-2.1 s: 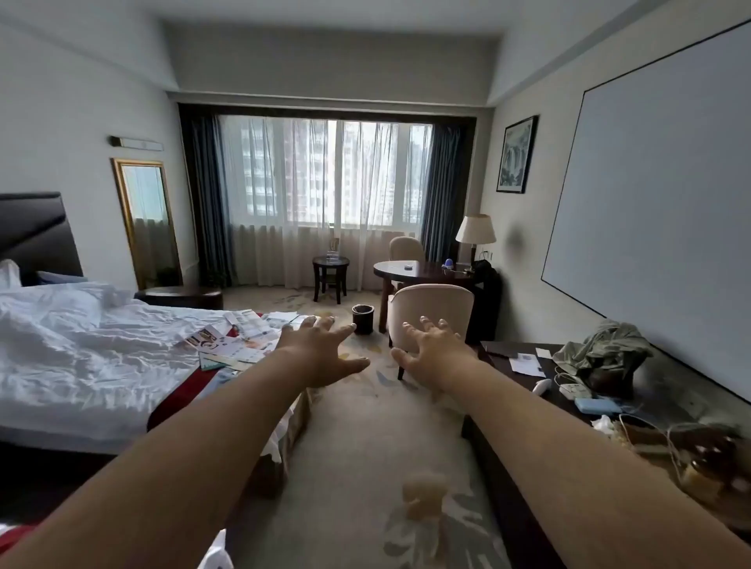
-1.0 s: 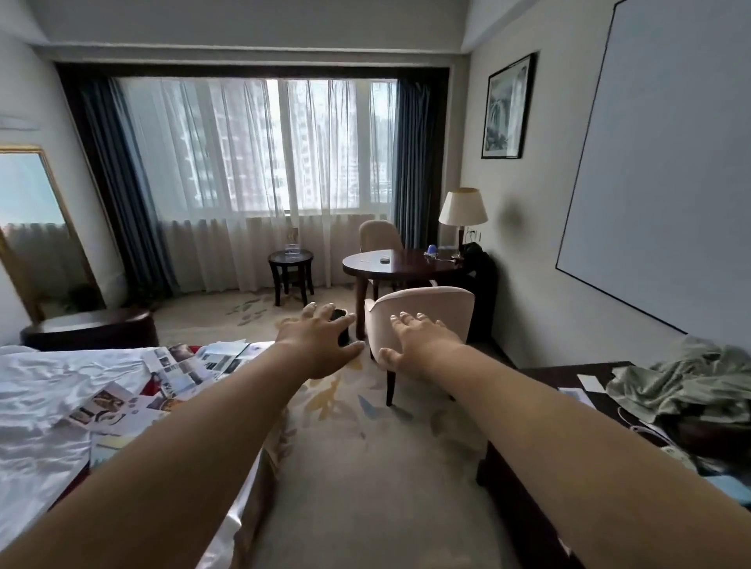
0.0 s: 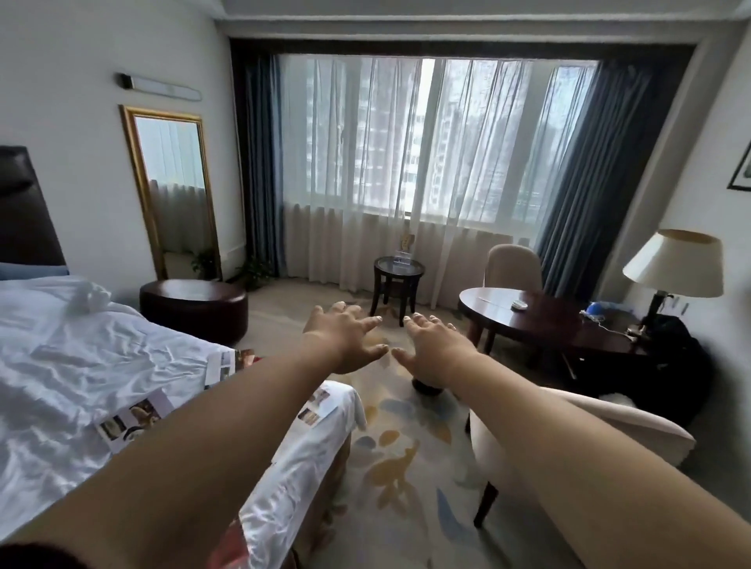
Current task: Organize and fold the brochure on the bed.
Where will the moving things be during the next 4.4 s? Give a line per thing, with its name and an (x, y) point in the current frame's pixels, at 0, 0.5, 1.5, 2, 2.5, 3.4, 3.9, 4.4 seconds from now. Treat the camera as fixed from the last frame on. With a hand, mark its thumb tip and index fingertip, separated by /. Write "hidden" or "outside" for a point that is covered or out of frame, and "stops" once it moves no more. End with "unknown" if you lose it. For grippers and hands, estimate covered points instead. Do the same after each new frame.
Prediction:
lilac food brochure with crab cover: (143, 425) (143, 425) (143, 425) (143, 425) (177, 463) (213, 456) (214, 463) (242, 462)
left hand: (390, 345)/(378, 312) (329, 286)/(321, 270) (161, 377)/(138, 379) (184, 459)/(165, 463) (201, 488)/(194, 476) (238, 429)/(228, 420) (249, 431)/(232, 428) (260, 440)/(245, 439)
right hand: (391, 346)/(406, 311) (328, 288)/(332, 268) (182, 373)/(171, 364) (205, 450)/(193, 448) (233, 486)/(213, 486) (280, 423)/(275, 422) (262, 429)/(263, 416) (249, 437)/(237, 435)

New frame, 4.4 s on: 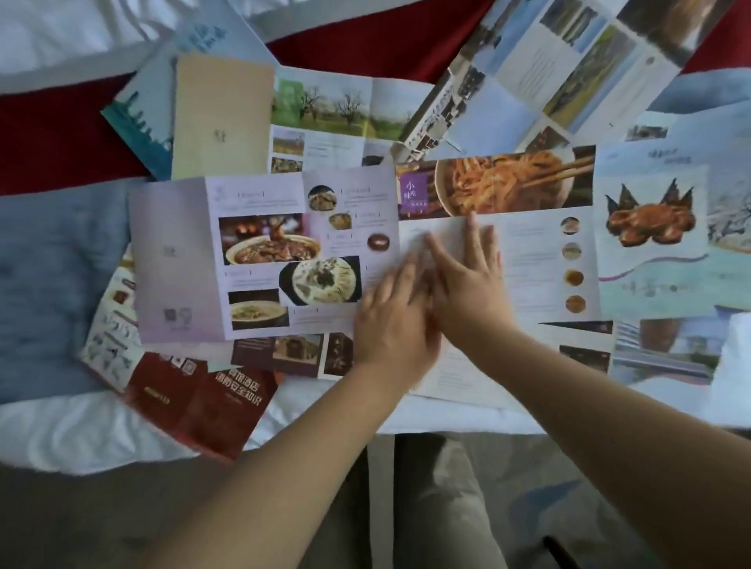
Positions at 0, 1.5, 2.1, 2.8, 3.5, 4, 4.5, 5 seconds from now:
lilac food brochure with crab cover: (417, 241) (428, 206) (477, 220) (464, 222) (373, 234) (375, 221) (374, 210) (411, 213)
left hand: (436, 311)/(428, 259) (157, 295)/(107, 257) (297, 279)/(264, 232) (362, 272)/(300, 236) (198, 311)/(133, 286) (161, 315)/(114, 290) (161, 320)/(122, 286) (251, 304)/(214, 253)
right hand: (436, 269)/(428, 227) (271, 309)/(266, 262) (344, 295)/(350, 250) (424, 292)/(439, 240) (268, 327)/(269, 275) (267, 310)/(261, 263) (283, 300)/(283, 253) (334, 297)/(346, 246)

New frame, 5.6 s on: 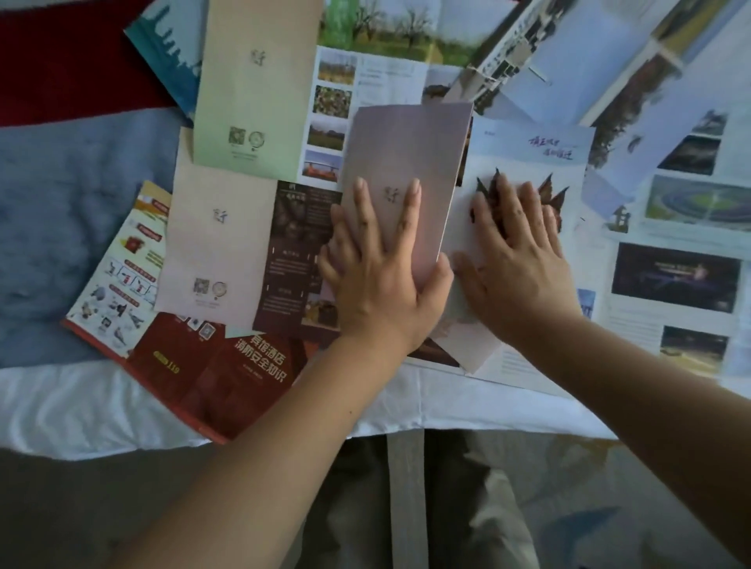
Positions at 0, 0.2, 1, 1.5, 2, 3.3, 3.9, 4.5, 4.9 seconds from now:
lilac food brochure with crab cover: (466, 219) (470, 222) (451, 212) (406, 194) (255, 206) (127, 256) (8, 229) (27, 228) (26, 232)
left hand: (442, 254)/(407, 183) (455, 256)/(424, 192) (446, 242)/(386, 176) (414, 225)/(373, 173) (246, 235)/(201, 180) (126, 290)/(110, 245) (16, 259)/outside (34, 262)/(14, 221) (48, 266)/(8, 217)
right hand: (465, 250)/(486, 194) (487, 256)/(494, 203) (470, 230)/(488, 179) (404, 227)/(414, 165) (290, 240)/(286, 185) (133, 307)/(124, 257) (17, 269)/outside (37, 262)/(30, 209) (28, 259)/(14, 208)

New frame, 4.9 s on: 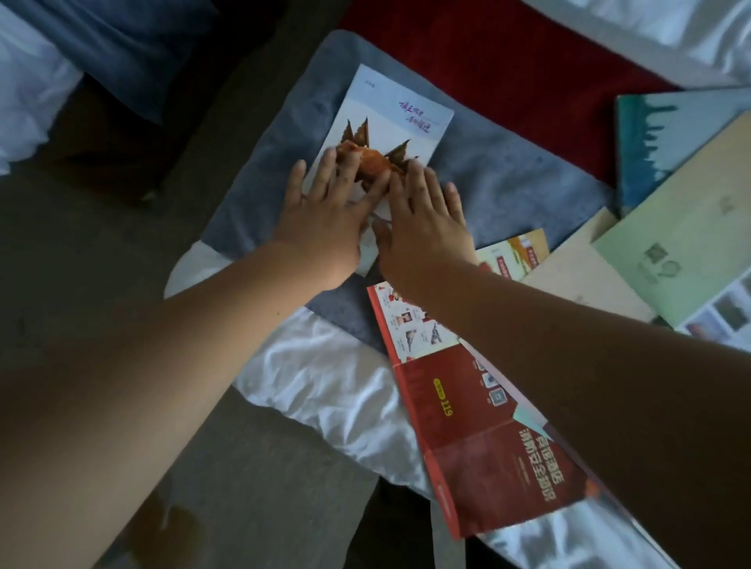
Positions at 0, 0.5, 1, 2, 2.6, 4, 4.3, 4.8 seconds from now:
scenic brochure with pink and red cover: outside outside outside outside (660, 279) (653, 371) (652, 371) (699, 389)
left hand: (372, 224)/(380, 162) (605, 296)/(602, 248) outside outside outside (530, 318)/(497, 249) (515, 313)/(479, 235) (643, 343)/(654, 275)
right hand: (378, 215)/(397, 161) (666, 325)/(711, 274) outside outside outside/(726, 431) outside (747, 437)/outside (745, 441)/outside

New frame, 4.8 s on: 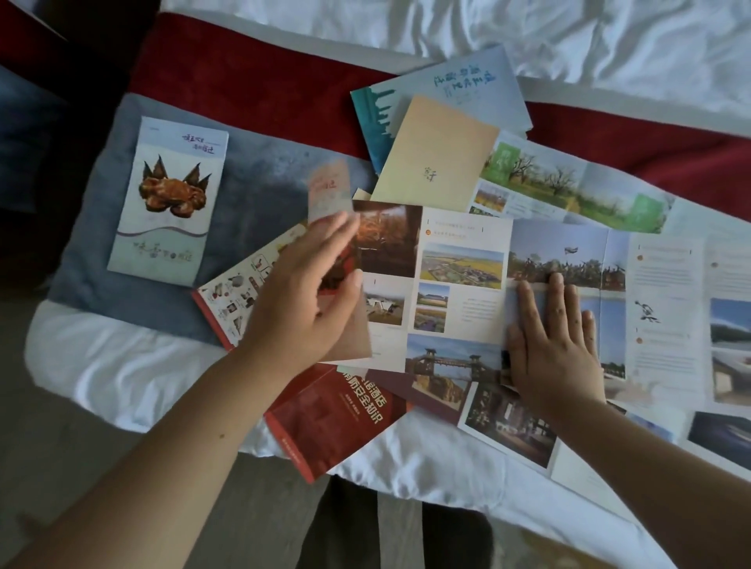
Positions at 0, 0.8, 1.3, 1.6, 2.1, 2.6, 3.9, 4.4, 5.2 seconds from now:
scenic brochure with pink and red cover: (534, 303) (561, 312) (570, 317) (572, 317) (605, 327) (662, 349) (621, 344) (555, 334) (512, 319)
left hand: (357, 268)/(351, 215) (429, 301)/(374, 235) (371, 260)/(328, 230) (334, 244)/(285, 219) (367, 249)/(354, 215) (572, 320)/(518, 242) (580, 351)/(544, 256) (491, 350)/(443, 273) (410, 323)/(391, 285)
right hand: (517, 325)/(530, 282) (517, 326)/(531, 285) (522, 332)/(531, 287) (579, 326)/(577, 287) (594, 341)/(598, 297) (585, 366)/(611, 306) (615, 367)/(634, 317) (516, 394)/(551, 326) (480, 363)/(512, 309)

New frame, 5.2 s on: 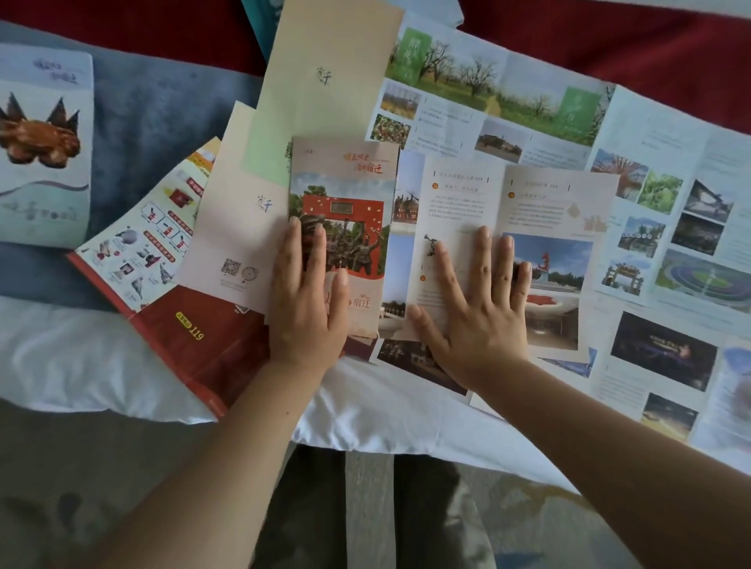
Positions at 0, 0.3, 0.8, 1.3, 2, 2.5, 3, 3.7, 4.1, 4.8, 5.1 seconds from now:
scenic brochure with pink and red cover: (444, 252) (423, 246) (436, 243) (472, 256) (461, 238) (215, 187) (12, 137) (31, 142) (42, 142) (32, 149) (32, 149)
left hand: (336, 267)/(314, 228) (378, 286)/(331, 218) (434, 284)/(406, 209) (495, 273)/(486, 226) (435, 262)/(453, 227) (194, 216)/(186, 155) outside (3, 157)/outside (44, 169)/(14, 131) (83, 161)/(46, 112) (268, 121)/(237, 66)
right hand: (416, 304)/(449, 242) (380, 297)/(411, 233) (463, 280)/(499, 230) (524, 270)/(525, 229) (457, 290)/(489, 240) (226, 261)/(230, 181) (54, 211)/(35, 134) (45, 178)/(49, 125) (14, 183)/(59, 135) (159, 176)/(150, 99) (342, 167)/(381, 110)

